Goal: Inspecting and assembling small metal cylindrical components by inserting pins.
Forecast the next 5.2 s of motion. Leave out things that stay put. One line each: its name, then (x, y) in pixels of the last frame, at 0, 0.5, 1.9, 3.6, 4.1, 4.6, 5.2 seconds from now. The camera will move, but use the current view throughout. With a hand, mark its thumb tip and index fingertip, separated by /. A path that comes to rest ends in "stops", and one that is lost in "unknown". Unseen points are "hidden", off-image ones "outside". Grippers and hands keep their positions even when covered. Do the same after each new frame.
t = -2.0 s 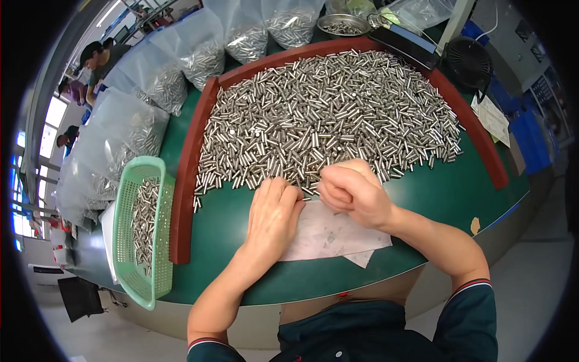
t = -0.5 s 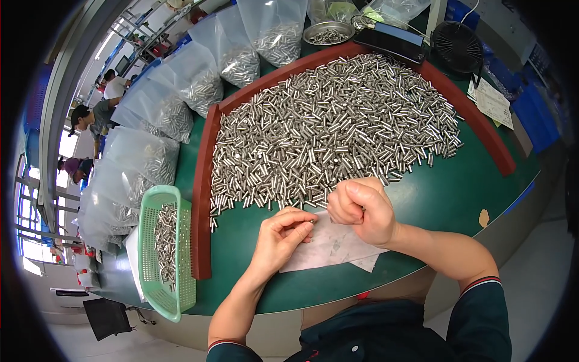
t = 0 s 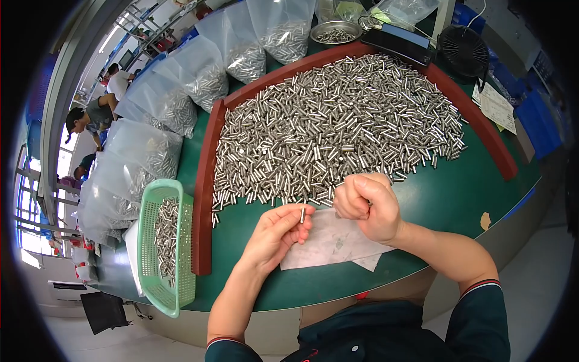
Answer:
small metal cylinder: hidden hidden (305, 208) (312, 209) (323, 224) (328, 223) (330, 224)
left hand: (298, 211)/(310, 211) (283, 202)/(294, 214) (299, 208)/(307, 205) (307, 214)/(310, 211) (320, 228)/(316, 225) stops

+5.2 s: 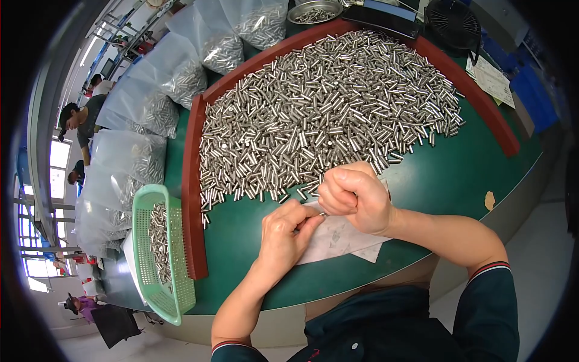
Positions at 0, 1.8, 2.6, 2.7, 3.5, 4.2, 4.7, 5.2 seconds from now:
small metal cylinder: hidden hidden (293, 202) (294, 203) (313, 216) (310, 216) (278, 197) (271, 199)
left hand: (316, 221)/(311, 217) (290, 200)/(280, 200) (287, 206)/(294, 199) (288, 206)/(296, 200) (305, 222)/(302, 219) (304, 220)/(300, 219) (270, 197)/(284, 196) (263, 192)/(279, 193)

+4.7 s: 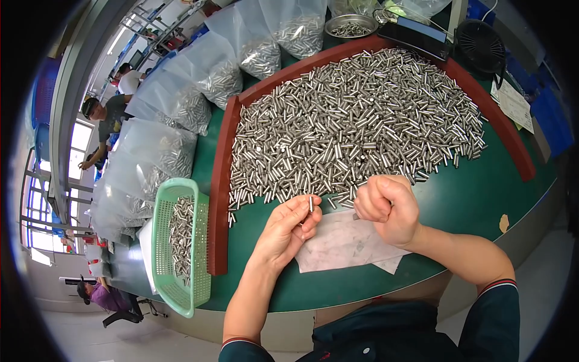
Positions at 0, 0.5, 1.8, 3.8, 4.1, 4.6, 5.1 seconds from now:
flat metal hand tool: (356, 217) (356, 216) hidden hidden hidden (394, 239) hidden
left hand: (303, 203)/(317, 203) (297, 197)/(312, 200) (310, 202)/(319, 192) (311, 204)/(317, 200) (311, 202)/(315, 196) stops
right hand: (377, 180)/(387, 211) (374, 180)/(386, 210) (373, 238)/(390, 238) unknown

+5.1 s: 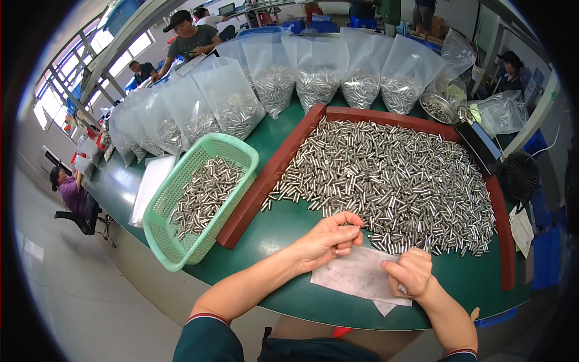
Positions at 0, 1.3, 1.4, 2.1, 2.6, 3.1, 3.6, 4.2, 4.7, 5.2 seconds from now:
flat metal hand tool: hidden (429, 267) (434, 266) (416, 267) (402, 267) (410, 268) (392, 256) hidden hidden hidden
small metal cylinder: (361, 226) (361, 236) (360, 235) (362, 239) (363, 242) (358, 251) (356, 253) stops
left hand: (355, 228)/(358, 226) (357, 236)/(360, 237) (358, 237)/(360, 238) (360, 235)/(363, 241) (363, 246)/(360, 247) (360, 257)/(358, 250) (355, 259)/(354, 251) (351, 260)/(348, 256) stops

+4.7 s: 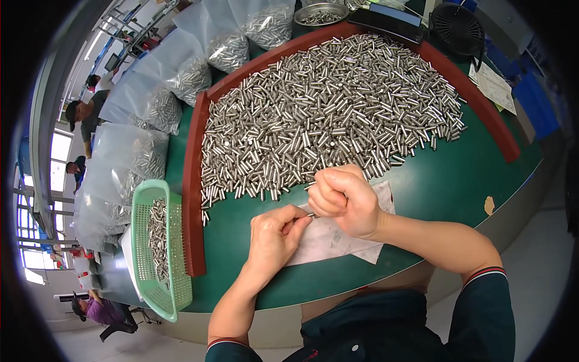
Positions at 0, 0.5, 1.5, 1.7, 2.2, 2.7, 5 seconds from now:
left hand: (304, 221)/(299, 220) (304, 221)/(300, 220) (305, 221)/(299, 221) (270, 201)/(269, 205) (273, 194)/(265, 201) (274, 198)/(271, 197) (306, 221)/(300, 221)

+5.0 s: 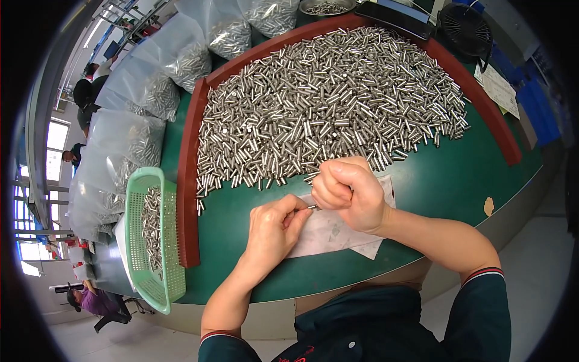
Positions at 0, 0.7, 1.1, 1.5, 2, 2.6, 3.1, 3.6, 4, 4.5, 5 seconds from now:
flat metal hand tool: hidden hidden (324, 207) (325, 204) (327, 200) (330, 195) (324, 201) (319, 206) stops
small metal cylinder: (312, 207) (309, 206) (269, 179) hidden hidden hidden hidden hidden hidden hidden hidden
small metal cylinder: hidden hidden hidden hidden hidden (314, 215) (309, 209) (311, 208) (310, 210) (309, 209) (279, 184)
left hand: (305, 212)/(298, 212) (303, 211)/(298, 211) (262, 182)/(269, 185) (242, 173)/(251, 189) (277, 187)/(267, 188) (312, 222)/(311, 211) (303, 215)/(297, 213) (302, 214)/(299, 213) (303, 215)/(300, 214) (302, 213)/(296, 214) (271, 184)/(282, 186)
right hand: (329, 165)/(349, 195) (316, 176)/(339, 203) (343, 148)/(362, 183) (342, 150)/(361, 180) unknown

